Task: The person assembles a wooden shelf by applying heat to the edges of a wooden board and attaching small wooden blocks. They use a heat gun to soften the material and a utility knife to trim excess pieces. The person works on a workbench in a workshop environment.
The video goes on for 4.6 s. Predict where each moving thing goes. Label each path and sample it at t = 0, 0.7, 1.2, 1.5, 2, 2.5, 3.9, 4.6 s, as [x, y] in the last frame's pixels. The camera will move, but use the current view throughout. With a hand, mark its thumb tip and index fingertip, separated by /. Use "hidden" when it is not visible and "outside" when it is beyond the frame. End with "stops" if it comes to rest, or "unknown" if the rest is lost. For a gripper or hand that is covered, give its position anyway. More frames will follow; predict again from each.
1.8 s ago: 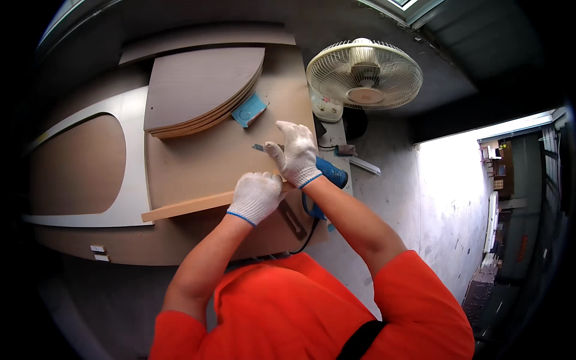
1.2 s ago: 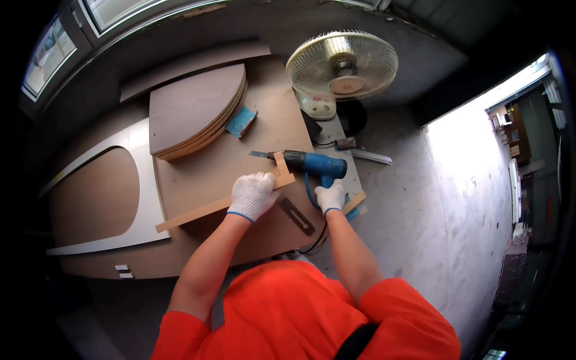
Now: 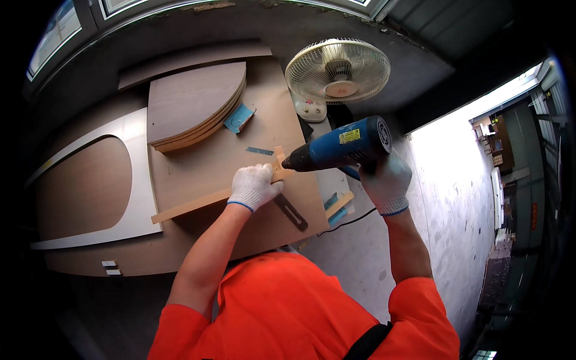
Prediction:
left hand: [280, 185]/[264, 178] [279, 177]/[271, 155] [276, 172]/[270, 175] [272, 172]/[268, 174] [272, 170]/[269, 170] [261, 159]/[261, 152] stops

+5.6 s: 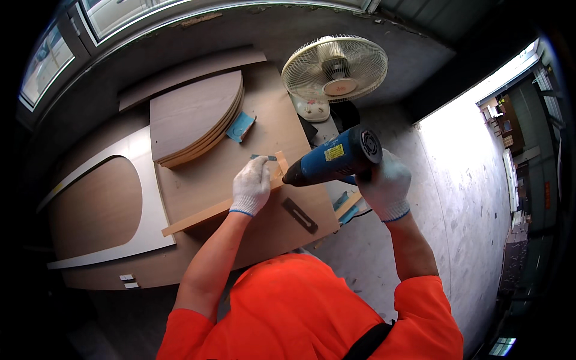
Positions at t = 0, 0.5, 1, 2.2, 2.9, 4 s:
blue heat gun: [335, 157] [338, 144] [340, 152] [307, 149] stops
slotted steel plane blade: [300, 216] [300, 216] [300, 216] [294, 209] [282, 169] [300, 196]
left hand: [265, 166]/[264, 159] [266, 167]/[265, 159] [265, 167]/[265, 159] [266, 172]/[266, 167] [270, 177]/[273, 168] [280, 180]/[270, 186]
right hand: [364, 165]/[370, 161] [364, 158]/[370, 155] [366, 167]/[372, 161] [286, 214]/[296, 208] [290, 179]/[289, 164] [300, 186]/[298, 187]

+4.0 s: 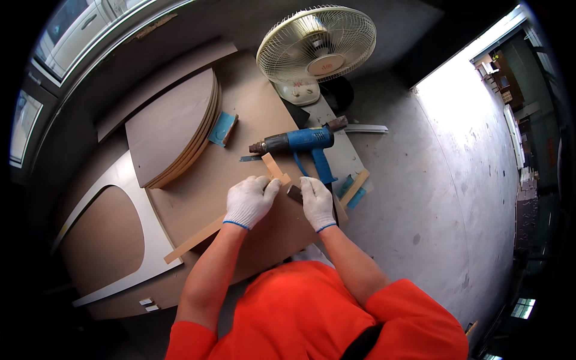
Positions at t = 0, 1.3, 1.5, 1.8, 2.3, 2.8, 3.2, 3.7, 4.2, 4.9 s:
light wooden board with edge banding: [220, 225] [225, 224] [225, 223] [224, 223] [225, 223] [233, 219] [233, 223] [233, 219] [229, 223] [235, 214]
left hand: [275, 183]/[266, 189] [280, 187]/[278, 176] [280, 188]/[278, 177] [275, 185]/[264, 171] [256, 173]/[249, 163] [256, 214]/[238, 212] [256, 215]/[244, 213] [253, 211]/[242, 211] [257, 217]/[244, 216] [247, 216]/[232, 215]
right hand: [298, 182]/[297, 183] [282, 178]/[282, 185] [282, 177]/[283, 185] [282, 176]/[287, 178] [276, 150]/[278, 148] [256, 154]/[272, 145] [262, 152]/[281, 143] [233, 206]/[228, 157] [246, 219]/[229, 171] [280, 176]/[279, 176]

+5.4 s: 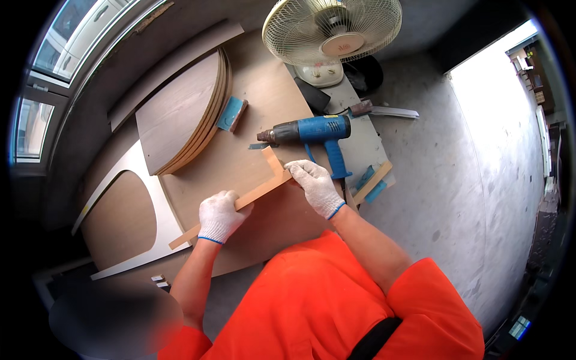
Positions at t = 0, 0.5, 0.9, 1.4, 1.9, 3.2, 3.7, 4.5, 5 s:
light wooden board with edge banding: [239, 202] [239, 204] [238, 204] [238, 204] [224, 214] [230, 211] [230, 214] [229, 213] [234, 207]
left hand: [250, 206]/[236, 205] [250, 205]/[235, 205] [251, 205]/[236, 204] [253, 204]/[238, 202] [208, 229]/[194, 222] [204, 238]/[196, 230] [206, 240]/[197, 232] [206, 238]/[198, 232] [201, 234]/[192, 231]
right hand: [290, 169]/[285, 169] [279, 164]/[281, 166] [279, 168]/[282, 165] [276, 177]/[288, 159] [260, 189]/[251, 154] [253, 206]/[239, 157] [264, 209]/[248, 166] [269, 206]/[245, 164] [232, 234]/[204, 193]

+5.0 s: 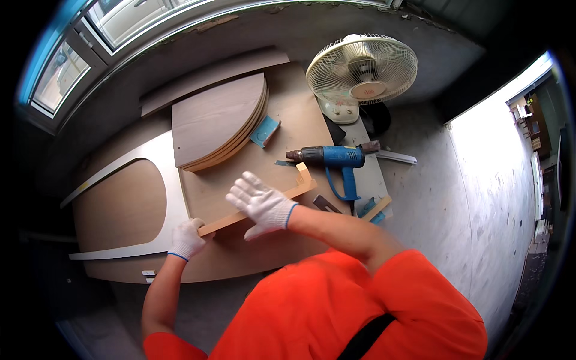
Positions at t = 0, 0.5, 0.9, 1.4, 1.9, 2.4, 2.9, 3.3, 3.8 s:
light wooden board with edge banding: [250, 214] [248, 210] [243, 214] [220, 178] [256, 219] [273, 238] [272, 238] [277, 235] [285, 236]
blue heat gun: [335, 157] [335, 157] [335, 157] [335, 157] [335, 157] [388, 171] [369, 177] [368, 182] [368, 182]
slotted steel plane blade: [328, 207] [328, 207] [328, 207] [328, 207] [328, 207] [328, 207] [328, 207] [332, 211] [346, 247]
left hand: [213, 234]/[204, 230] [214, 232]/[204, 228] [211, 228]/[198, 218] [219, 212]/[215, 194] [249, 235]/[247, 228] [271, 253]/[267, 247] [270, 252]/[265, 248] [263, 249]/[253, 247] [270, 194]/[253, 178]
right hand: [250, 236]/[232, 192] [282, 196]/[277, 171] [283, 198]/[286, 196] [267, 227]/[270, 217] [338, 193]/[357, 181] [387, 196]/[389, 193] [372, 195]/[381, 187] [337, 219]/[348, 204] [346, 250]/[346, 243]

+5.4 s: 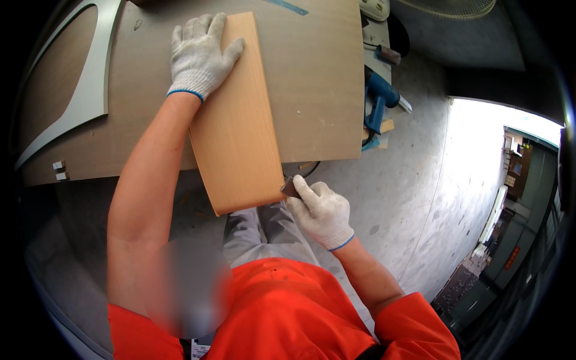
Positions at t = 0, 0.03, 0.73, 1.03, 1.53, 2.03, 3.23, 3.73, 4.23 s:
light wooden board with edge banding: [234, 121] [234, 121] [236, 117] [235, 116] [235, 115] [235, 112] [238, 104] [239, 102] [238, 110]
slotted steel plane blade: [293, 189] [293, 188] [290, 165] [286, 145] [280, 112] [273, 78] [260, 18] [259, 19] [238, 14]
left hand: [237, 40]/[218, 15] [237, 40]/[218, 15] [238, 42]/[219, 17] [239, 45]/[220, 18] [239, 48]/[221, 20] [240, 50]/[222, 21] [245, 57]/[222, 26] [244, 29]/[223, 26] [232, 33]/[226, 29]
right hand: [293, 201]/[296, 178] [293, 201]/[296, 177] [292, 178]/[294, 153] [288, 160]/[291, 133] [282, 128]/[286, 102] [278, 92]/[280, 69] [264, 31]/[267, 14] [255, 30]/[257, 17] [240, 20]/[245, 9]

